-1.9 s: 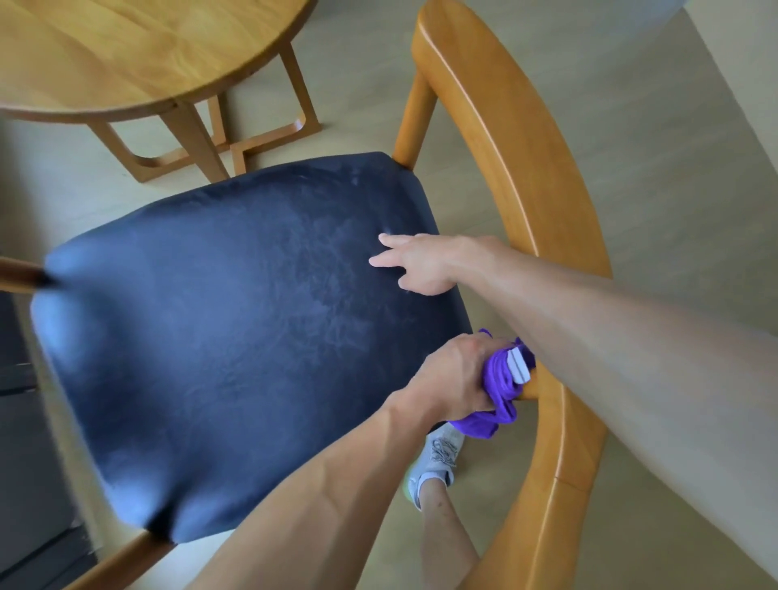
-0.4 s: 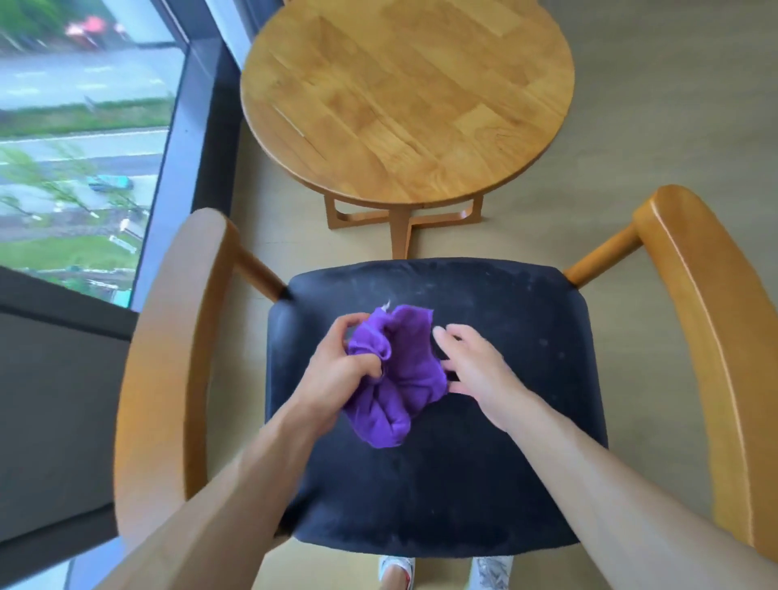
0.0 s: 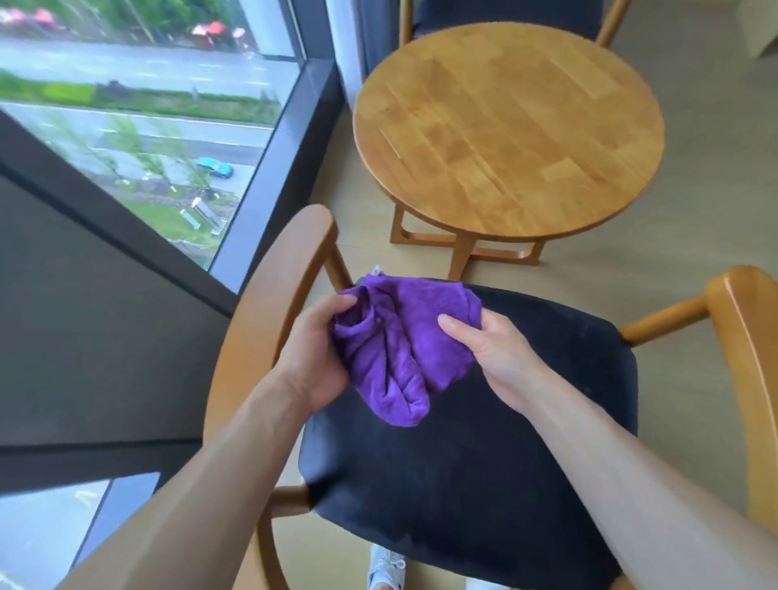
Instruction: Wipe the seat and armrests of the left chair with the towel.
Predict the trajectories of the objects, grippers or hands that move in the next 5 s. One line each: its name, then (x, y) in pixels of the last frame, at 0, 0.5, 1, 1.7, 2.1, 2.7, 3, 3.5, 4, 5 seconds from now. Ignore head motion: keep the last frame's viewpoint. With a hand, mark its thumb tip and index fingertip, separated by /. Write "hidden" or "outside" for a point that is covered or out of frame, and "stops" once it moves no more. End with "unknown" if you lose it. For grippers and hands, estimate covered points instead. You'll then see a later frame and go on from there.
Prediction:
purple towel: (404, 343) (303, 252) (308, 257) (277, 277) (235, 430) (240, 422) (282, 291) (308, 258) (296, 270) (247, 403)
left hand: (372, 305)/(394, 298) (236, 229)/(243, 207) (265, 191)/(264, 176) (276, 245)/(266, 248) (224, 407)/(202, 382) (238, 361)/(219, 366) (294, 239)/(282, 233) (325, 193)/(303, 232) (301, 219)/(293, 237) (234, 380)/(216, 363)
right hand: (436, 316)/(429, 309) (350, 231)/(353, 212) (339, 265)/(354, 246) (289, 263)/(323, 228) (241, 417)/(275, 358) (249, 376)/(281, 365) (301, 255)/(325, 263) (328, 209)/(350, 232) (309, 232)/(341, 247) (263, 376)/(282, 364)

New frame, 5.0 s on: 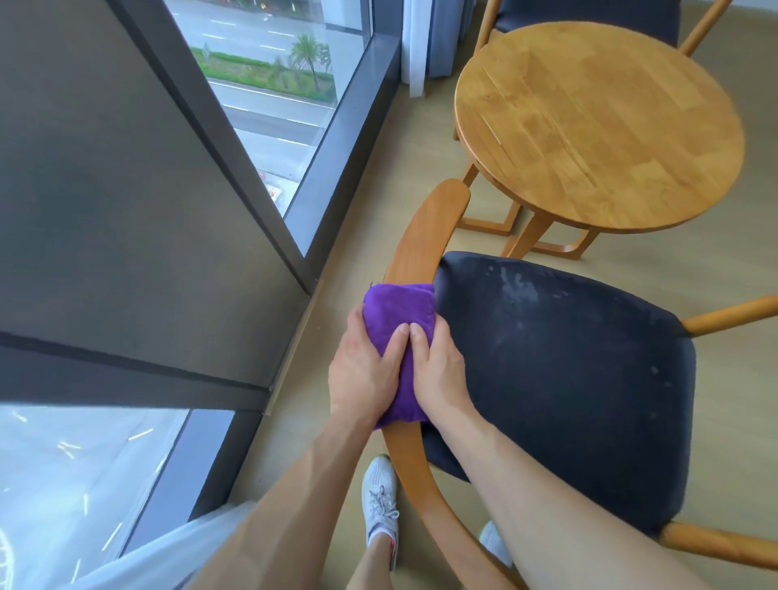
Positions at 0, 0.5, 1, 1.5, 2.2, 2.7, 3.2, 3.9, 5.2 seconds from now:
purple towel: (400, 343) (405, 417) (448, 519) outside outside outside outside outside outside
left hand: (402, 320)/(371, 306) (395, 396)/(367, 384) (417, 497)/(413, 507) outside outside outside outside outside outside
right hand: (418, 321)/(420, 315) (414, 392)/(417, 390) (434, 478)/(445, 479) outside/(545, 584) outside outside outside outside outside

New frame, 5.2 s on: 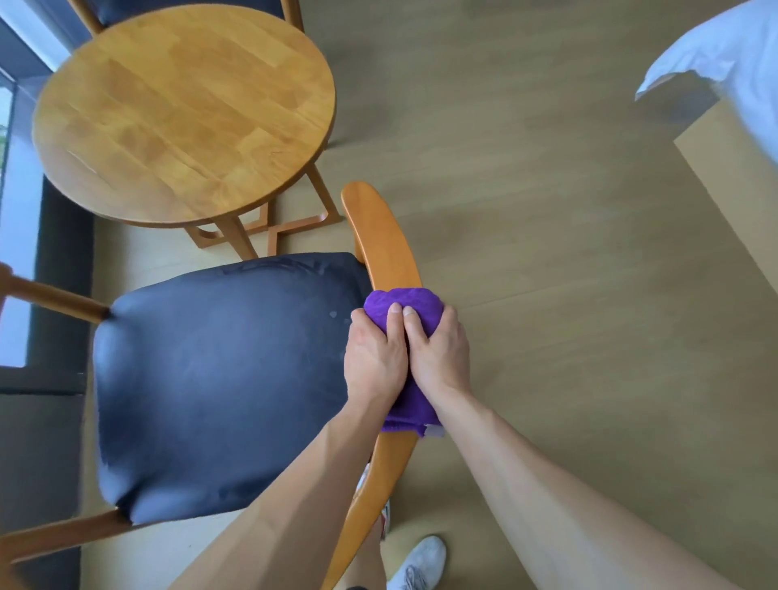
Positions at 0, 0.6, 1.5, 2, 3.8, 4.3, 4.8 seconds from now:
purple towel: (404, 347) (382, 227) (411, 336) (407, 422) outside (407, 412) (395, 268)
left hand: (393, 301)/(385, 322) (341, 172)/(327, 183) (398, 310)/(385, 331) (397, 408)/(377, 400) (329, 544)/(308, 566) (392, 374)/(391, 380) (362, 235)/(358, 240)
right hand: (411, 307)/(430, 310) (358, 171)/(379, 193) (415, 308)/(438, 305) (416, 408)/(443, 390) unknown

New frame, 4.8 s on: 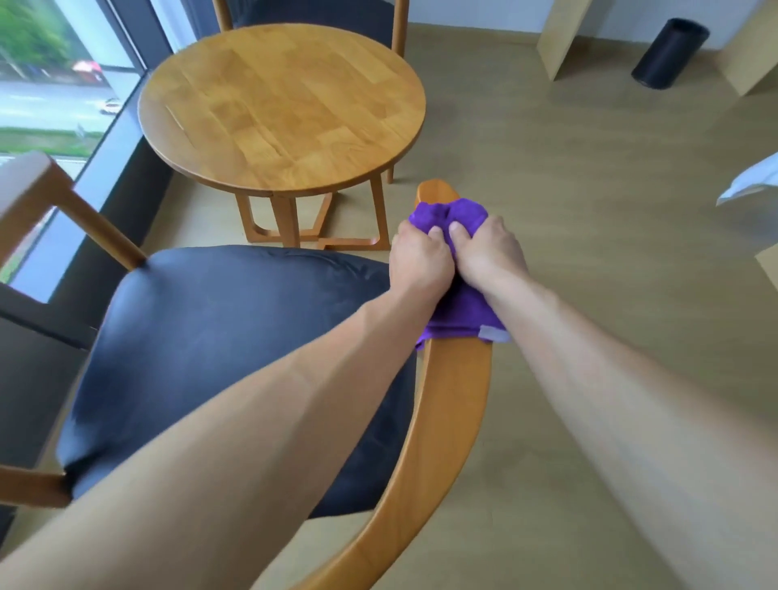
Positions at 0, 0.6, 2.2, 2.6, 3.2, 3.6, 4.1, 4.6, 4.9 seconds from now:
purple towel: (456, 277) (450, 233) outside outside outside outside outside (48, 193) (15, 174)
left hand: (431, 227)/(422, 236) (423, 180)/(420, 190) outside outside outside outside outside (43, 132)/(44, 151) (10, 112)/(22, 119)
right hand: (456, 220)/(481, 229) (448, 173)/(458, 186) unknown

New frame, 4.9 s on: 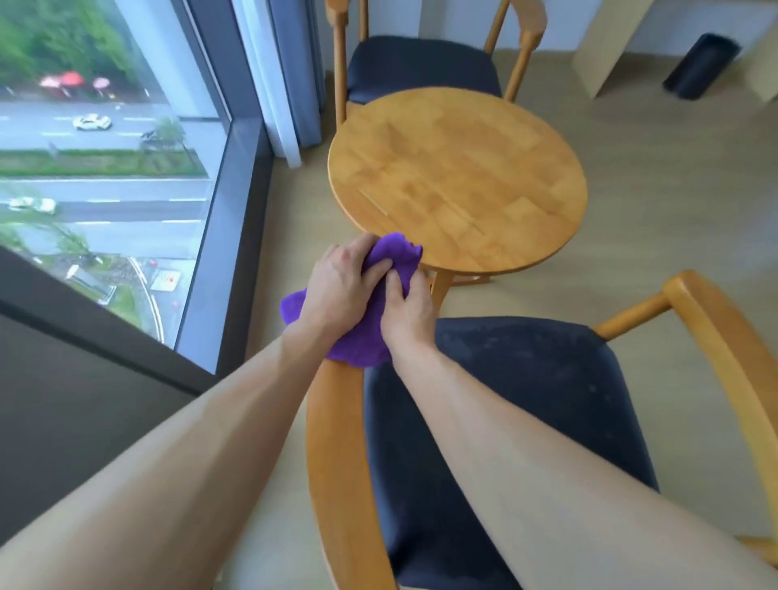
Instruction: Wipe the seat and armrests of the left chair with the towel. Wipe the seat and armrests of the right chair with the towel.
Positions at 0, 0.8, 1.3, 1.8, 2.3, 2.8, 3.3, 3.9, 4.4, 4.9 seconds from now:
purple towel: (371, 307) hidden hidden hidden outside outside outside outside (410, 58) (409, 65)

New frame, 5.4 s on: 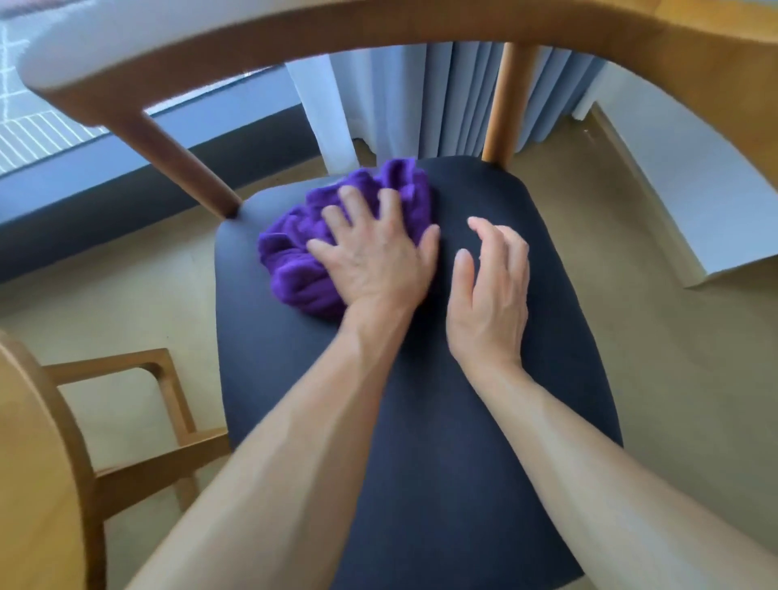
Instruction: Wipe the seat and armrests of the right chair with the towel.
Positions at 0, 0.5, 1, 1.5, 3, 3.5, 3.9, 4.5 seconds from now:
purple towel: (346, 237) (244, 238) (412, 231) (310, 289) (217, 289) (429, 516) (229, 330) (480, 345)
left hand: (428, 232)/(383, 208) (264, 238)/(254, 216) (453, 260)/(464, 216) (350, 301)/(340, 267) (226, 301)/(222, 266) (462, 537)/(448, 484) (227, 298)/(202, 286) (322, 286)/(315, 245)
right hand: (469, 252)/(473, 222) (458, 286)/(470, 243) (506, 264)/(500, 235) (471, 264)/(474, 233) (437, 333)/(446, 271) (437, 330)/(444, 272) (436, 299)/(444, 269) (437, 351)/(470, 269)

